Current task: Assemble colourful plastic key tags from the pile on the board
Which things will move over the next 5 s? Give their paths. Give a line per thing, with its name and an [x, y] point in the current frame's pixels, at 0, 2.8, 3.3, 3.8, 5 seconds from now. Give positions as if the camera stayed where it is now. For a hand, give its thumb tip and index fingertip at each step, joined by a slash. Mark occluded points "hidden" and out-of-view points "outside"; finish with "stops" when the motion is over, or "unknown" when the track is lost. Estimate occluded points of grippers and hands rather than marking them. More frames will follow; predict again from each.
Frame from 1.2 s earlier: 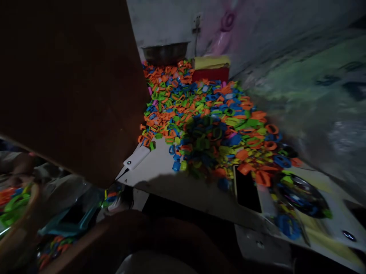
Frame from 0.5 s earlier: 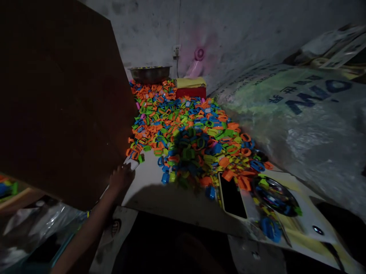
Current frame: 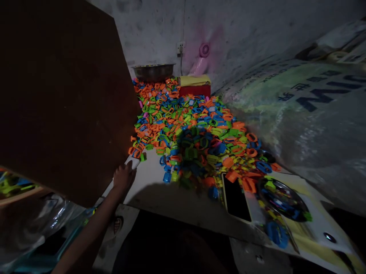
white power bank: [132, 164] [123, 170] stops
right hand: [182, 240]/[178, 234] [182, 232]/[180, 225] unknown

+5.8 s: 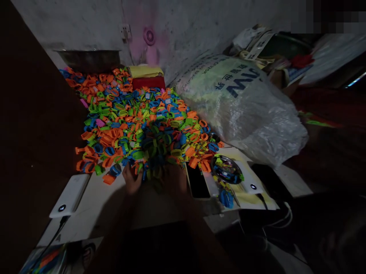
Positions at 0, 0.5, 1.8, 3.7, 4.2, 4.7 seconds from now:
small yellow-handled screwdriver: hidden hidden hidden [91, 211] [99, 206] [106, 201]
left hand: [141, 169]/[129, 162] [138, 178]/[138, 174] [158, 186]/[162, 182] unknown
right hand: [164, 171]/[165, 169] [181, 165]/[180, 159] [168, 198]/[173, 182] [133, 253]/[124, 239] [139, 244]/[131, 242] [176, 199]/[171, 191]

